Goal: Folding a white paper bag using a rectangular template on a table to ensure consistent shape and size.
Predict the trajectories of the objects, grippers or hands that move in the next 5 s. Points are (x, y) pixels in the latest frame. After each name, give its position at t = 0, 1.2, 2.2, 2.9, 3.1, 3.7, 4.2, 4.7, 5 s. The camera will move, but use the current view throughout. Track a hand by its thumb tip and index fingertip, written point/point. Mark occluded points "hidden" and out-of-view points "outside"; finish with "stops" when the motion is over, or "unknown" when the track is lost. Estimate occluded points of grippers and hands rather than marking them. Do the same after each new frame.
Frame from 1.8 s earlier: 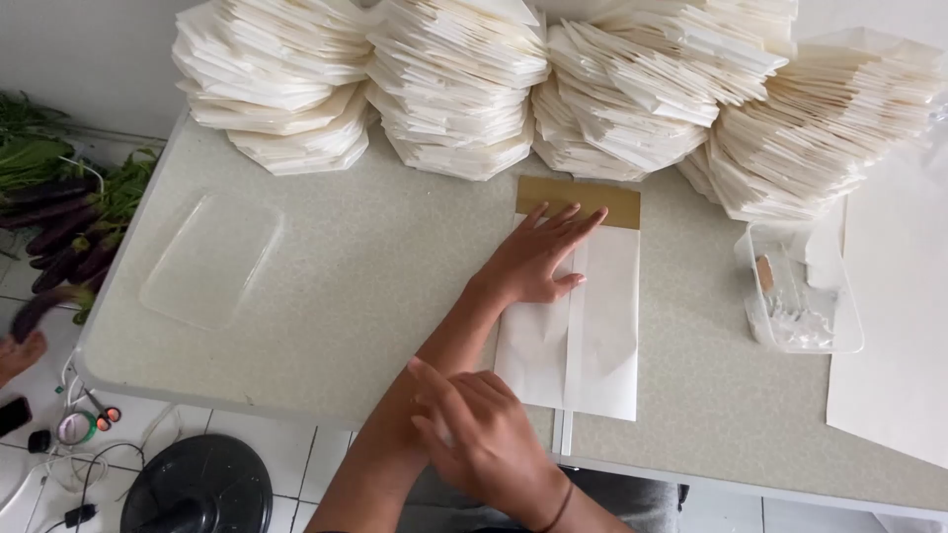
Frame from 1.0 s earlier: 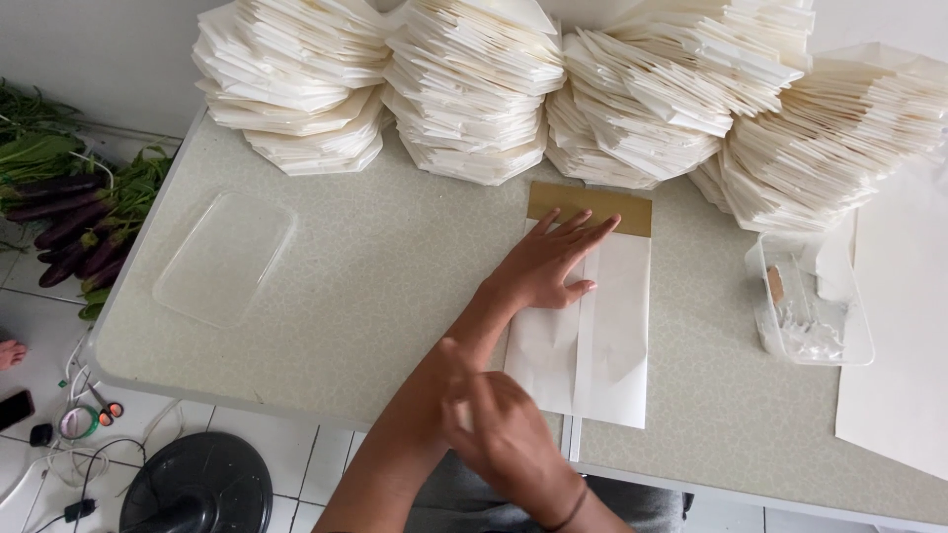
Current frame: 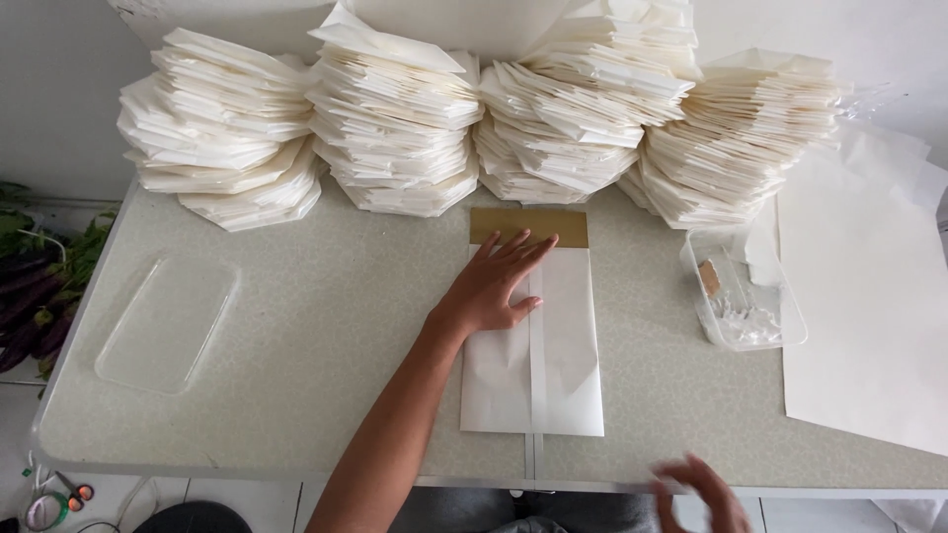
left hand: (539, 301)/(554, 239) (536, 302)/(551, 237) (531, 309)/(550, 256) (513, 413)/(544, 372) (509, 411)/(543, 374) (520, 409)/(534, 372) (517, 367)/(526, 368) (541, 464)/(530, 382) (511, 396)/(510, 336)
right hand: (659, 479)/(694, 451) (557, 431)/(538, 366) (567, 389)/(540, 335) (585, 416)/(539, 360) (573, 421)/(540, 358) (571, 393)/(543, 341) (566, 368)/(545, 325) (539, 439)/(542, 374) (573, 425)/(572, 379)

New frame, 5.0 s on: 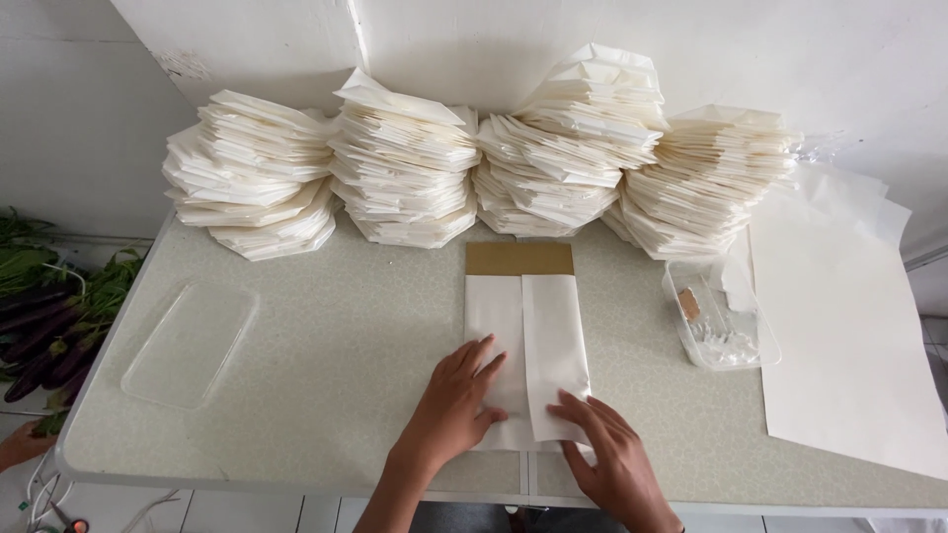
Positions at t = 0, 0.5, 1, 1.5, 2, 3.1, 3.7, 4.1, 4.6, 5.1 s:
left hand: (504, 413)/(503, 356) (498, 394)/(506, 331) (497, 401)/(502, 318) (498, 401)/(501, 319) (497, 401)/(501, 319) (517, 368)/(502, 314) stops
right hand: (563, 439)/(561, 394) (656, 415)/(709, 379) (693, 367)/(731, 347) (693, 367)/(710, 357) (706, 367)/(718, 349) (533, 305)/(523, 287) (541, 302)/(522, 307) (543, 295)/(527, 295) (538, 304)/(521, 303) (537, 318)/(519, 322)

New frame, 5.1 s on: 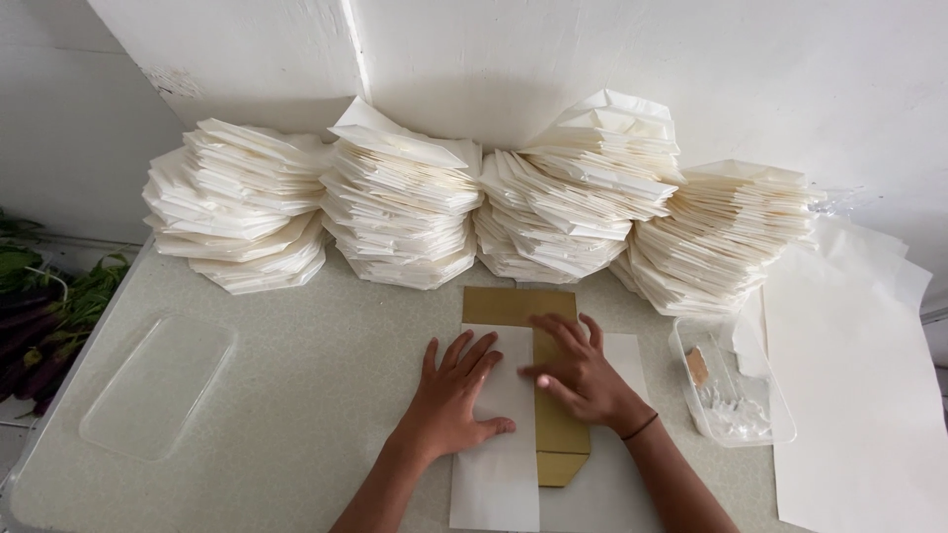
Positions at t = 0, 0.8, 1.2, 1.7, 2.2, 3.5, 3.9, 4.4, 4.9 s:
right hand: (538, 378)/(518, 376) (544, 382)/(527, 378) (543, 376)/(525, 362) (540, 414)/(531, 422) (531, 426)/(530, 432) (545, 360)/(527, 343) (548, 376)/(523, 364) (552, 382)/(531, 375) (537, 394)/(522, 367)

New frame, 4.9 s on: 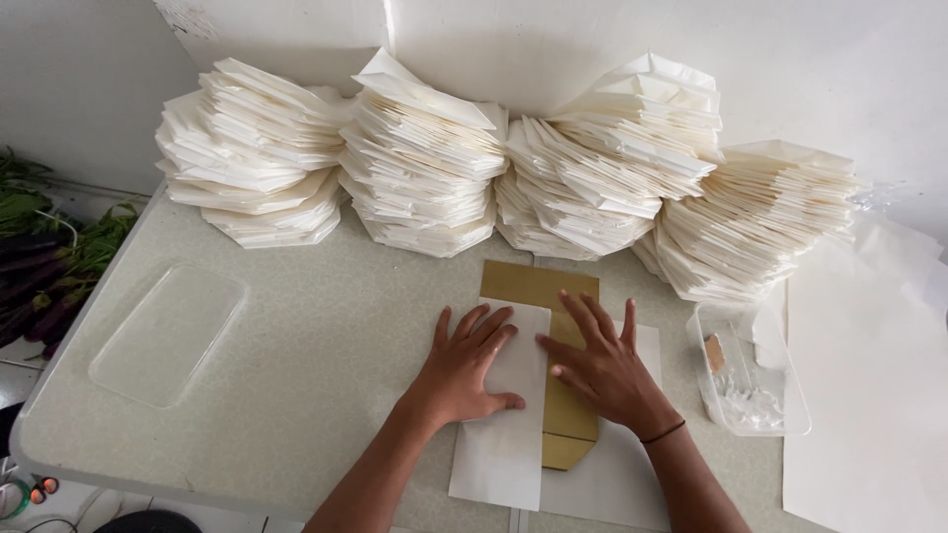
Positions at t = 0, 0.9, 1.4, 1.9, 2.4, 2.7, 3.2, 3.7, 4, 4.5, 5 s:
left hand: (524, 406)/(512, 332) (522, 399)/(516, 332) (507, 365)/(517, 333) (507, 363)/(517, 336) (509, 364)/(517, 334) (507, 364)/(515, 335) (504, 366)/(515, 338) stops
right hand: (550, 370)/(536, 343) (552, 376)/(543, 373) (550, 351)/(540, 320) (539, 402)/(531, 406) (538, 391)/(531, 396) (557, 342)/(542, 326) (591, 373)/(572, 358) (799, 453)/(838, 425) (727, 430)/(793, 402) (710, 419)/(747, 419) (713, 419)/(749, 416)

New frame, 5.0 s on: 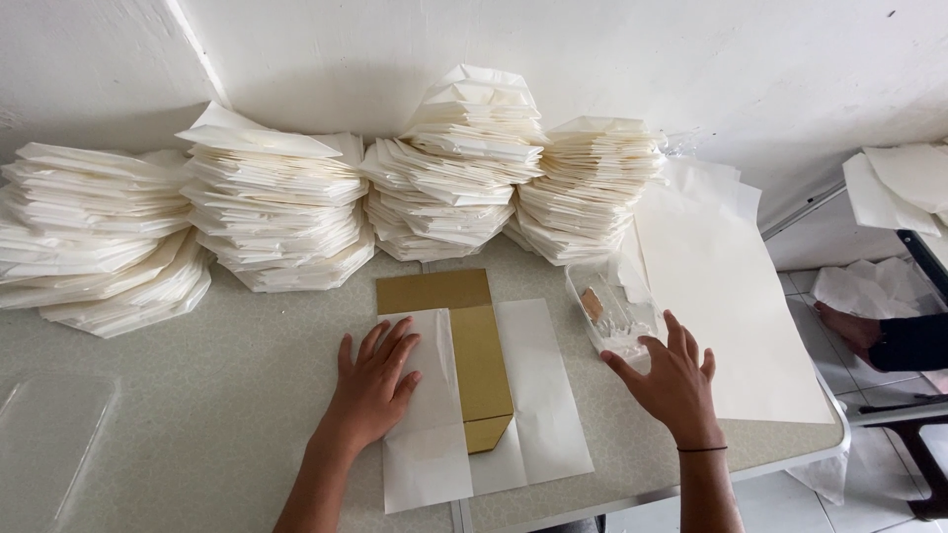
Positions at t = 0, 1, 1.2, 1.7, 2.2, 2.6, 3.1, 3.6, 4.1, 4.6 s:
right hand: (605, 357)/(636, 346) (488, 414)/(467, 398) (468, 401)/(452, 395) (473, 402)/(449, 392) (470, 415)/(455, 413) (472, 436)/(460, 434) (475, 431)/(464, 433) (470, 446)/(462, 446) (462, 464)/(450, 430) (456, 474)/(449, 420)

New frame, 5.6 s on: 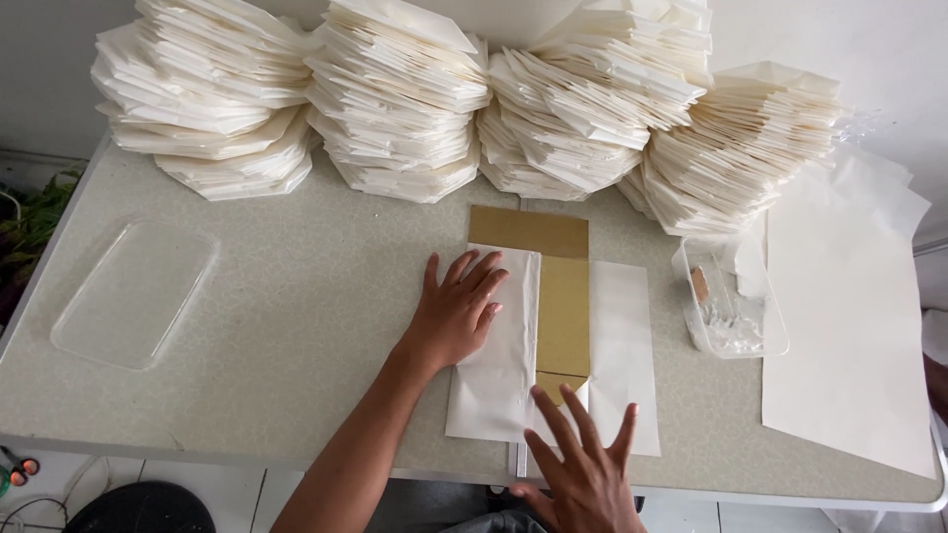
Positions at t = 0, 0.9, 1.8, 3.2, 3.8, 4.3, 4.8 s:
right hand: (507, 488)/(529, 445) (505, 445)/(524, 381) (511, 486)/(529, 461) (498, 471)/(525, 410) (682, 385)/(668, 355) (677, 365)/(674, 341) (693, 353)/(681, 333)

